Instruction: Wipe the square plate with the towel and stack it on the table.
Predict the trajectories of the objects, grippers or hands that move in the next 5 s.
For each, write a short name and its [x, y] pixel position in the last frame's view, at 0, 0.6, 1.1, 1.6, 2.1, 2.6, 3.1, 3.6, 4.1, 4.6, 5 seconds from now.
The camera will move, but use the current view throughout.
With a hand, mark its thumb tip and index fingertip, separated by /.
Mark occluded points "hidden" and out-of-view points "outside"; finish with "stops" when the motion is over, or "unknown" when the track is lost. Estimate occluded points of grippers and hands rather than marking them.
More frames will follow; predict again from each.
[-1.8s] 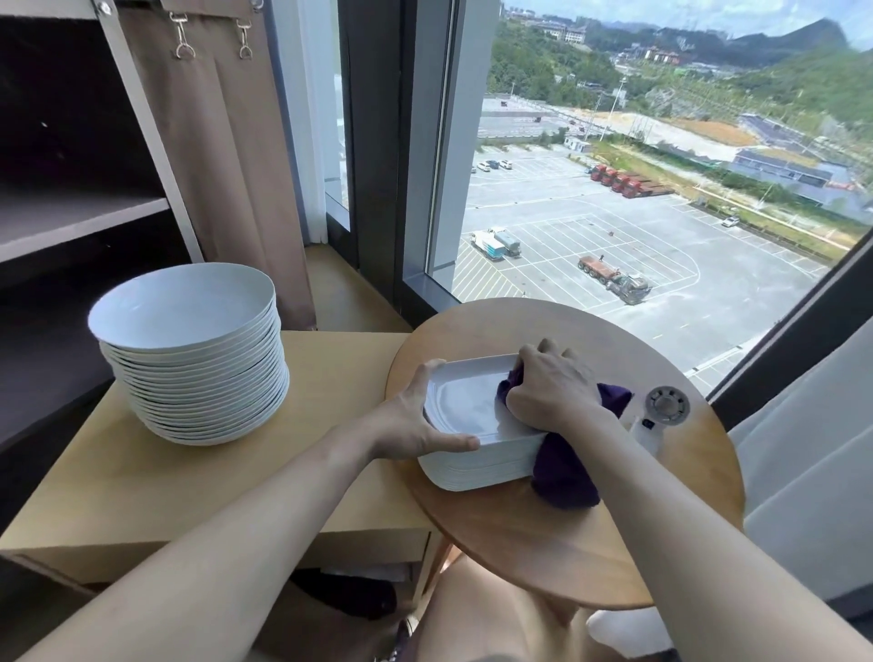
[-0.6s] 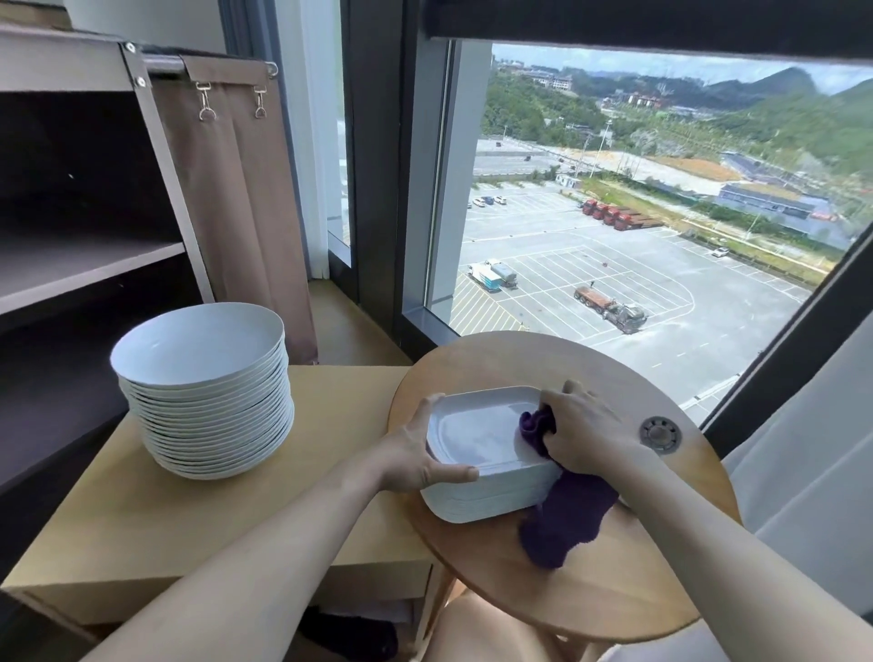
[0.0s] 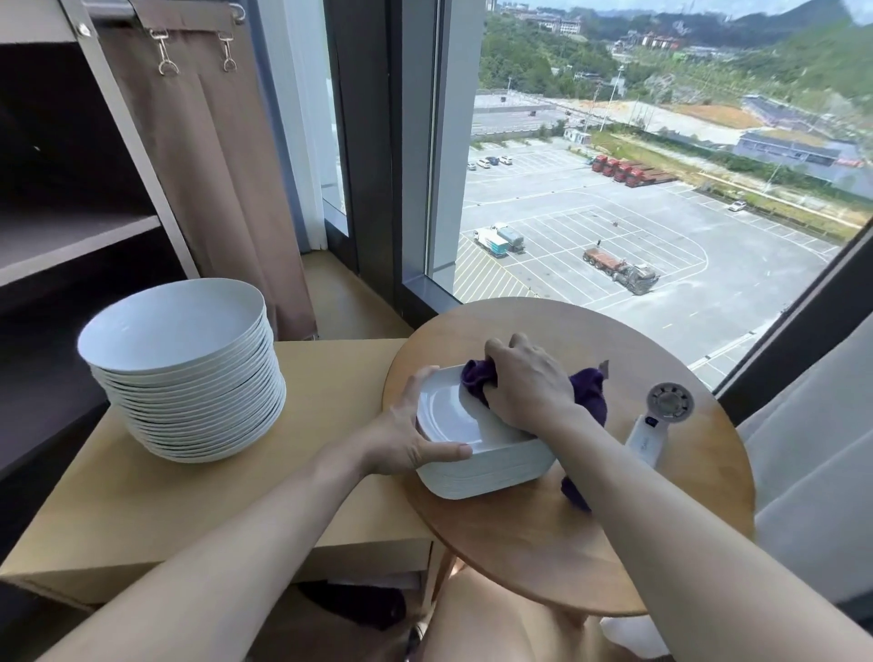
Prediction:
purple towel: [580, 399] [543, 476] [556, 470] [542, 436] [513, 487] [550, 480] [562, 437] [514, 479] [508, 435] [512, 438] [501, 442]
white rounded rectangular plate: [477, 412] [506, 389] [490, 404] [517, 390] [512, 392] [490, 406] [503, 395] [495, 405] [501, 398] [516, 396] [496, 394]
left hand: [474, 453]/[442, 364] [470, 455]/[440, 367] [474, 455]/[441, 369] [476, 451]/[442, 367] [469, 460]/[437, 369] [475, 453]/[441, 368] [475, 451]/[441, 368] [477, 455]/[444, 368] [478, 458]/[437, 363] [489, 460]/[471, 352] [468, 454]/[456, 350]
right hand: [489, 372]/[494, 363] [457, 421]/[456, 416] [531, 374]/[535, 374] [444, 377]/[445, 382] [455, 420]/[465, 427] [536, 387]/[542, 380] [459, 390]/[461, 374] [492, 429]/[496, 381] [508, 444]/[519, 405] [512, 451]/[522, 410] [502, 455]/[512, 414]

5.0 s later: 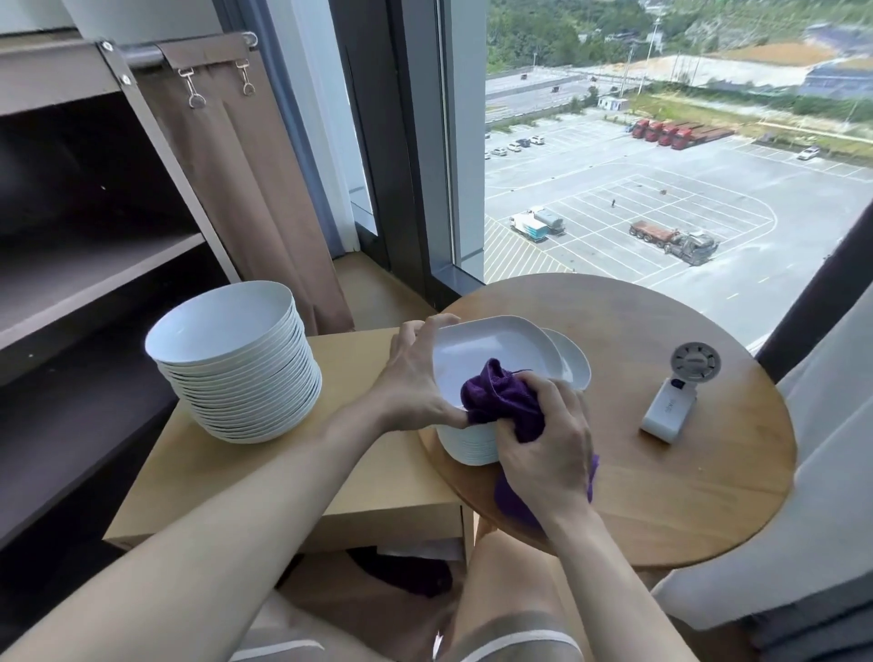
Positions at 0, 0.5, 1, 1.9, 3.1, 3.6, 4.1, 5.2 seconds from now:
purple towel: [505, 403] [427, 441] [415, 456] [421, 445] [556, 441] [530, 455] [526, 451] [530, 440]
white rounded rectangular plate: [496, 358] [365, 392] [336, 450] [352, 442] [346, 447] stops
white rounded rectangular plate: [572, 364] [572, 364] [572, 364] [572, 364] [496, 374] [509, 360] [523, 358] [513, 355]
left hand: [477, 417]/[460, 322] [375, 456]/[321, 373] [356, 496]/[297, 436] [396, 468]/[309, 454] [504, 424]/[452, 338] [497, 424]/[447, 333] [498, 421]/[438, 334] [497, 423]/[435, 334]
right hand: [505, 413]/[515, 377] [434, 453]/[434, 410] [421, 468]/[417, 423] [426, 457]/[421, 415] [542, 369]/[542, 366] [462, 384]/[461, 389] [469, 346]/[465, 348] [462, 379]/[454, 365]

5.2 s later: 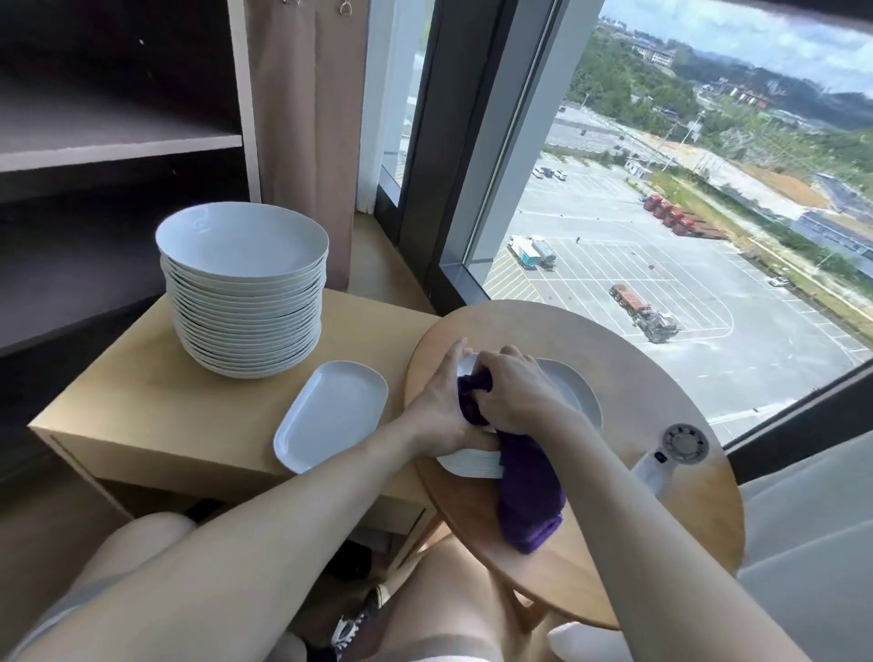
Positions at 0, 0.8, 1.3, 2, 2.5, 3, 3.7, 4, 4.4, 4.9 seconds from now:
purple towel: [525, 471] [557, 482] [560, 491] [521, 479] [537, 480] [534, 489] [518, 476] [534, 474] [532, 486] [517, 432]
white rounded rectangular plate: [546, 386] [525, 399] [520, 395] [555, 391] [524, 401] [526, 395] [547, 393] [509, 397] [518, 396] [536, 393]
left hand: [500, 444]/[464, 335] [514, 448]/[470, 338] [516, 448]/[470, 337] [504, 440]/[468, 342] [513, 447]/[472, 346] [512, 445]/[473, 345] [505, 442]/[470, 344] [510, 441]/[472, 343] stops
right hand: [478, 388]/[472, 372] [555, 375]/[562, 374] [530, 412]/[528, 407] [483, 367]/[483, 358] [557, 378]/[566, 376] [510, 407]/[509, 395] [492, 370]/[493, 360] [535, 371]/[545, 368] [548, 399]/[555, 397] [514, 430]/[528, 405]

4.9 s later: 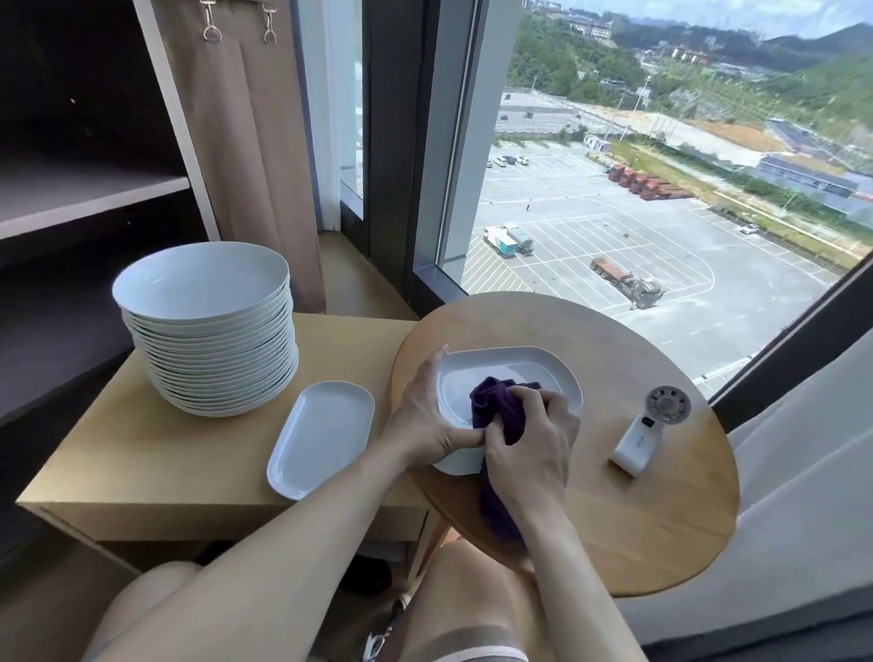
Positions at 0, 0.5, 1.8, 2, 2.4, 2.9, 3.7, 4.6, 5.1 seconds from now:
purple towel: [499, 420] [511, 422] [522, 421] [523, 420] [524, 418] [498, 418] [445, 443] [493, 421] [523, 465]
white rounded rectangular plate: [507, 381] [517, 378] [533, 376] [534, 375] [533, 371] [458, 346] [315, 428] stops
white rounded rectangular plate: hidden hidden hidden hidden hidden [512, 380] [512, 380] [512, 380] [491, 388]
left hand: [500, 432]/[449, 345] [502, 438]/[460, 333] [490, 431]/[499, 336] [489, 433]/[500, 341] [492, 428]/[495, 340] [435, 398]/[410, 320] [341, 468]/[266, 439] [441, 373]/[411, 340] [488, 437]/[437, 347]
right hand: [496, 419]/[506, 392] [494, 434]/[527, 401] [509, 429]/[536, 401] [511, 427]/[536, 398] [506, 423]/[540, 397] [483, 433]/[511, 400] [433, 461]/[447, 421] [485, 426]/[503, 396] [547, 379]/[555, 354]

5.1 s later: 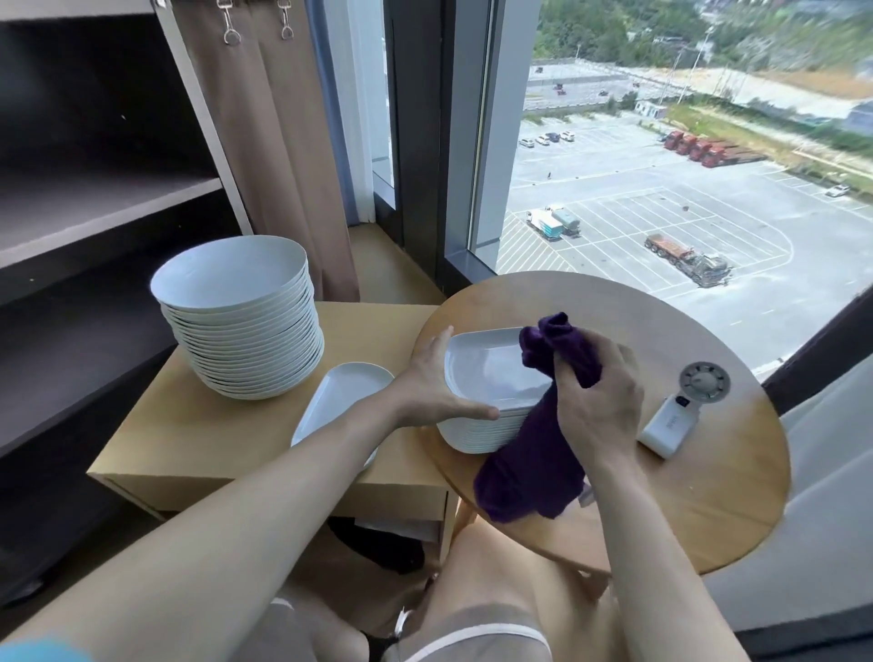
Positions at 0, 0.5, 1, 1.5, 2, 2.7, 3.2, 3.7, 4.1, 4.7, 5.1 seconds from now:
purple towel: [535, 444] [555, 448] [525, 440] [524, 433] [554, 442] [525, 450] [524, 448] [561, 438] [543, 462] [529, 444] [536, 440]
white rounded rectangular plate: [511, 369] [511, 367] [540, 349] [509, 369] [517, 367] [535, 354] [547, 358] [506, 369] [513, 368] [544, 355] [508, 374]
right hand: [560, 355]/[568, 329] [563, 375]/[552, 366] [483, 372]/[472, 369] [488, 347]/[487, 334] [547, 367]/[555, 364] [470, 373]/[478, 378] [454, 355]/[466, 360] [533, 330]/[546, 334] [525, 385]/[540, 388] [456, 367]/[476, 369] [486, 328]/[503, 335]

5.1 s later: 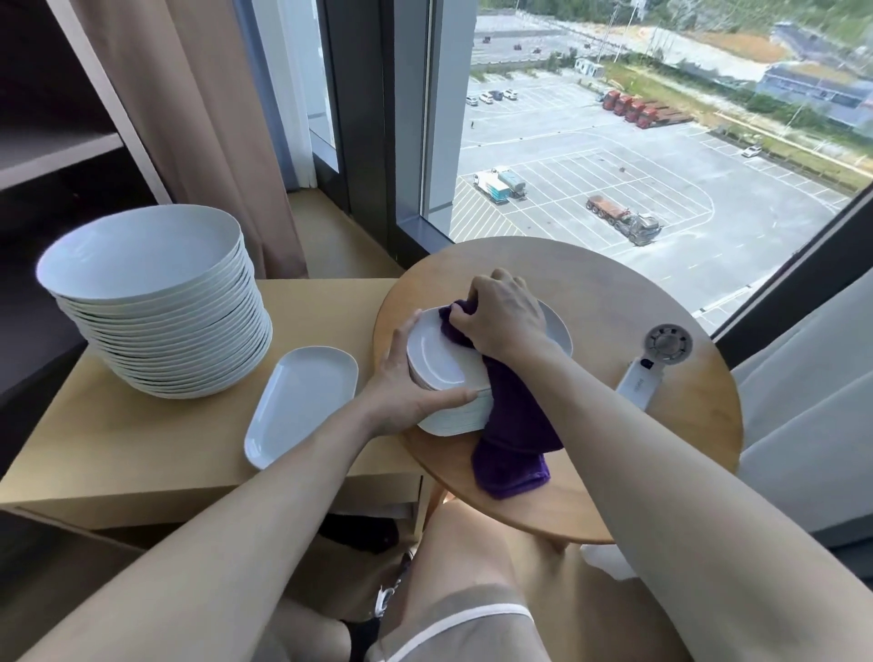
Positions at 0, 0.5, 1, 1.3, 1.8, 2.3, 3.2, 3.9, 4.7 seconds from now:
purple towel: [511, 416] [529, 426] [505, 441] [505, 422] [481, 373] [514, 390] [500, 386] [462, 403] [425, 425]
white rounded rectangular plate: [477, 349] [478, 344] [498, 331] [489, 338] [492, 336] [495, 336] [489, 327] [390, 318] [284, 410]
left hand: [478, 398]/[425, 308] [481, 400]/[427, 308] [476, 400]/[423, 307] [480, 395]/[421, 306] [483, 396]/[425, 307] [483, 396]/[426, 300] [468, 384]/[442, 280] [391, 377]/[329, 305] [322, 447]/[240, 435]
right hand: [453, 303]/[472, 309] [510, 324]/[527, 334] [436, 350]/[456, 348] [448, 324]/[470, 326] [476, 369]/[489, 349] [508, 394]/[529, 372] [489, 389]/[512, 375] [449, 416]/[471, 396] [422, 441]/[429, 417]

